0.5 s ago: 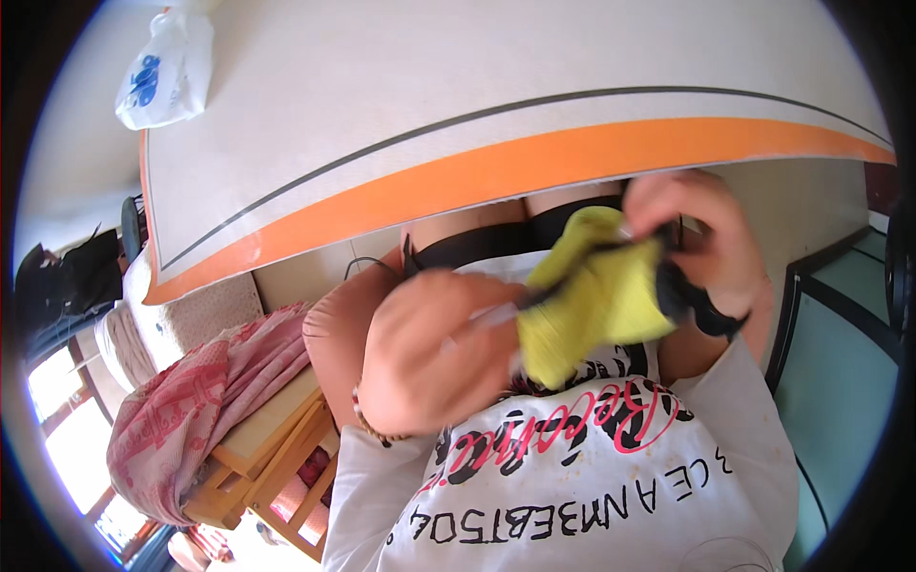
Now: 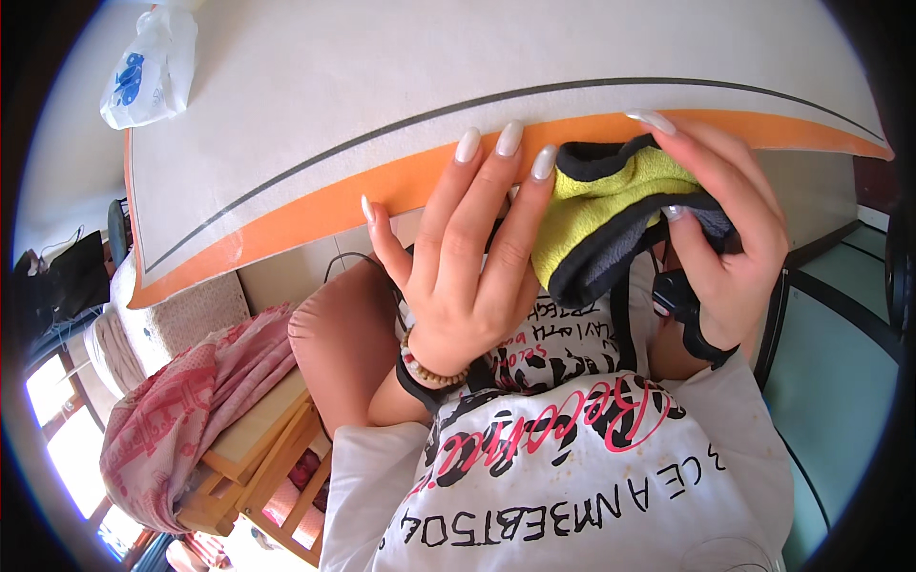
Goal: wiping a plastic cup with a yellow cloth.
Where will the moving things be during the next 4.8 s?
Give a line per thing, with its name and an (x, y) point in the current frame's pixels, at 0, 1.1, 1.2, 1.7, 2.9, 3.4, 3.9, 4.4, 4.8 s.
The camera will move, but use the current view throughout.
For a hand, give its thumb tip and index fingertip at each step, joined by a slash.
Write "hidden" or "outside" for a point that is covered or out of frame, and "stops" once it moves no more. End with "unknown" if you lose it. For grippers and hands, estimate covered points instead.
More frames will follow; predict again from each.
yellow cloth with black trim: (618, 214) (654, 310) (651, 313) (566, 250) (562, 253) stops
left hand: (505, 215)/(525, 160) (461, 193)/(448, 203) (458, 192)/(444, 202) (454, 183)/(445, 196) (456, 198)/(450, 208) (462, 194)/(455, 202) (464, 209)/(469, 201) (472, 205)/(470, 197) (474, 209)/(472, 197)
right hand: (703, 211)/(671, 131) (770, 286)/(759, 301) (760, 291)/(745, 301) (559, 158)/(565, 173) (556, 166)/(581, 184) (556, 170)/(574, 181) (560, 162)/(592, 190) (552, 169)/(586, 186) (555, 177)/(589, 187)

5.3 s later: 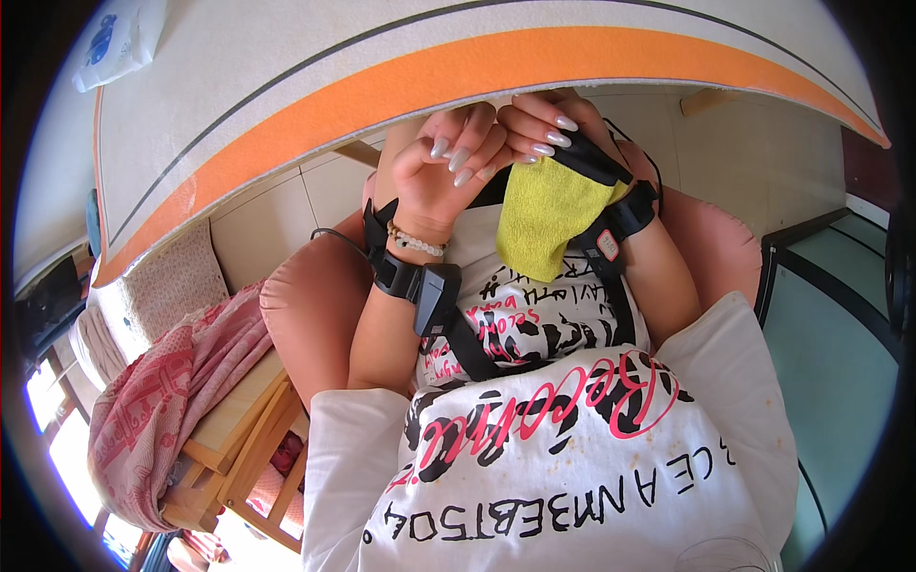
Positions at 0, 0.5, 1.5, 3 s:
yellow cloth with black trim: (554, 204) (512, 175) (487, 310) (503, 303)
left hand: (443, 146)/(435, 153) (428, 121)/(468, 104) (435, 356)/(525, 249) (337, 187)/(334, 183)
right hand: (538, 111)/(569, 128) (550, 142)/(524, 123) (522, 280)/(542, 243) (505, 271)/(537, 250)

